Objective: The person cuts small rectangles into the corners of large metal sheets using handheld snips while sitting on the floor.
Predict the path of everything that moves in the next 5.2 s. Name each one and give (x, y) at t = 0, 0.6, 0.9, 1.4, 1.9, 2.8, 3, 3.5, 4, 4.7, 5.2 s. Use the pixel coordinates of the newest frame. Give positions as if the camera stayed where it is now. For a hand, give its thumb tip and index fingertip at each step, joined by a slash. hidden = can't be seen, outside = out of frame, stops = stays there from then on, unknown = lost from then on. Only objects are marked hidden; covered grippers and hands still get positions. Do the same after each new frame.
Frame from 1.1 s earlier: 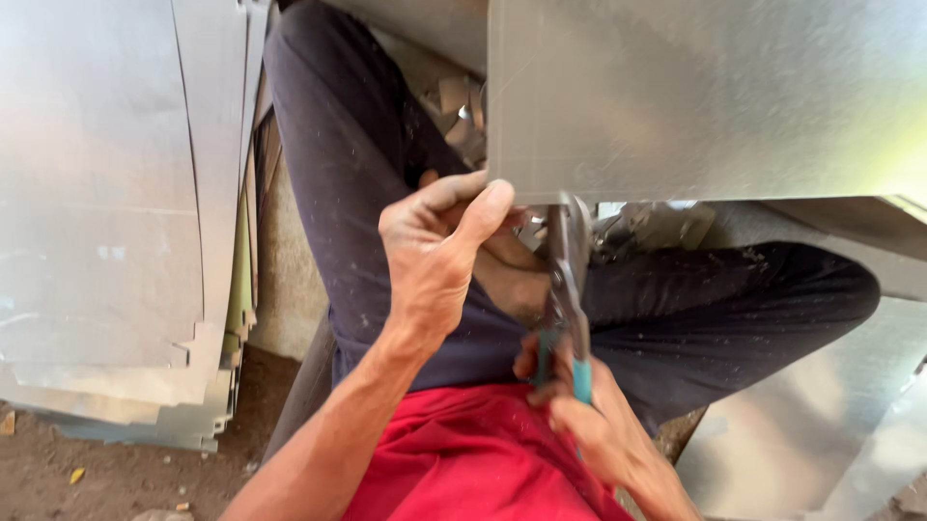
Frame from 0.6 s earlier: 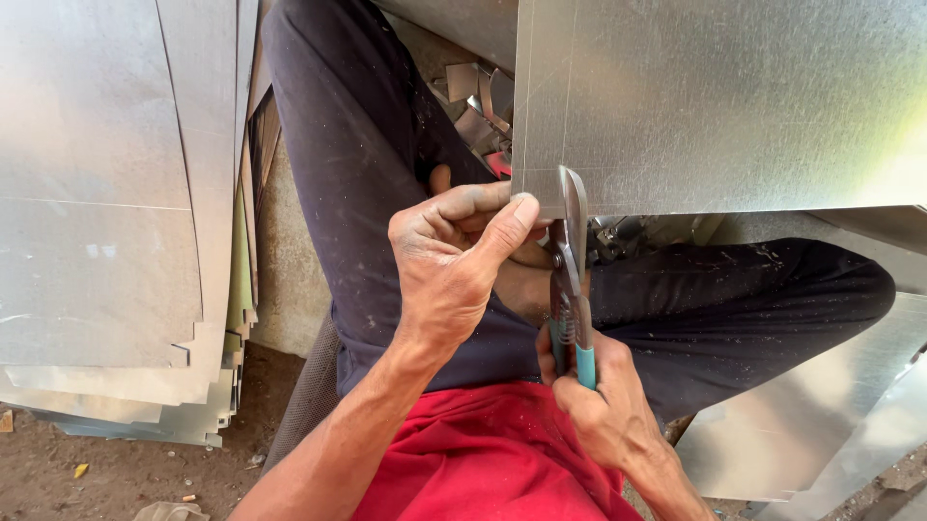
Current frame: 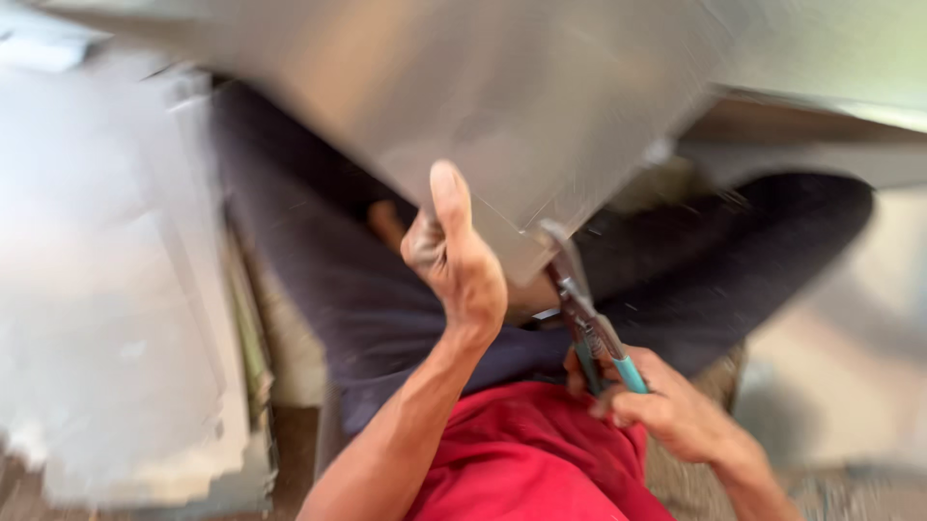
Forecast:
teal-handled metal snips: (582, 311) (660, 303) (658, 301) (671, 312) (587, 322) (541, 289) (539, 286) (660, 317) (655, 300) (640, 305) (614, 308)
large metal sheet with pale stain: (485, 94) (405, 109) (412, 109) (420, 108) (635, 79) (653, 83) (642, 86) (416, 109) (405, 119) (397, 100) (351, 56)
left hand: (453, 168)/(459, 235) (657, 235)/(651, 216) (664, 236)/(653, 219) (646, 264)/(648, 248) (411, 230)/(418, 213) (454, 217)/(456, 223) (424, 117)/(431, 186) (651, 233)/(644, 214) (663, 234)/(654, 213) (655, 210)/(643, 197) (566, 239)/(558, 220)
right hand: (605, 402)/(574, 370) (636, 398)/(615, 352) (638, 382)/(629, 375) (649, 389)/(641, 383) (595, 416)/(571, 386) (550, 370)/(546, 368) (562, 371)/(561, 367) (626, 410)/(608, 354) (618, 389)/(603, 336) (637, 372)/(634, 362) (622, 383)/(613, 372)

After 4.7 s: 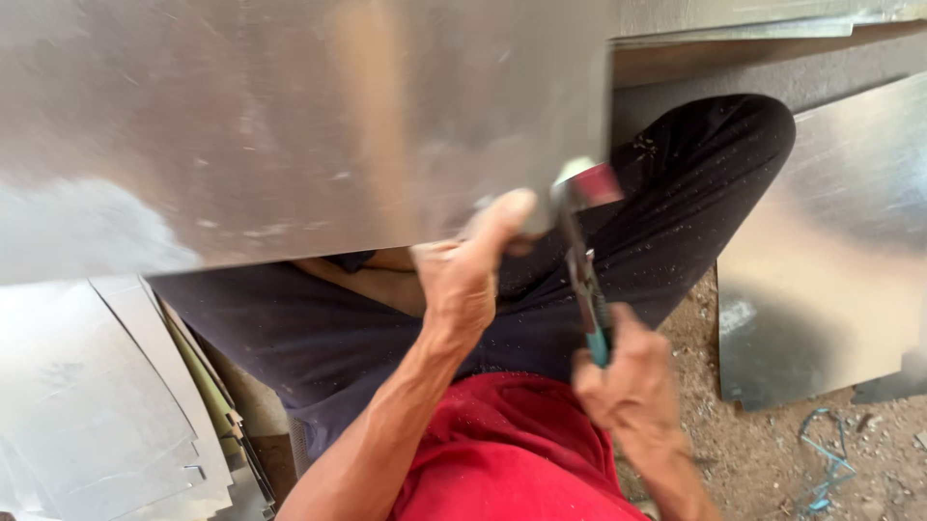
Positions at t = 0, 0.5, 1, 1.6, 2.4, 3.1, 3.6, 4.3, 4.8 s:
teal-handled metal snips: (582, 275) (559, 283) (552, 304) (556, 281) (507, 291) (444, 255) (460, 249) (571, 260) (571, 254)
large metal sheet with pale stain: (304, 123) (244, 92) (698, 191) (813, 245) stops
large scribed metal sheet: (753, 12) (753, 12) (753, 12) (753, 12) (317, 15) (248, 71) (246, 72) (302, 101) (304, 104)
left hand: (532, 184)/(528, 171) (465, 232)/(459, 213) (700, 373)/(677, 349) (602, 173)/(599, 131) (319, 209)/(333, 207) (323, 218)/(332, 205) (226, 88)/(288, 158) (539, 197)/(532, 175) (529, 194)/(522, 171)
right hand: (590, 346)/(589, 335) (581, 359)/(574, 348) (552, 364)/(547, 356) (561, 368)/(548, 363) (530, 375)/(513, 359) (469, 361)/(450, 323) (490, 347)/(486, 341) (548, 362)/(532, 306) (557, 336)/(556, 330)

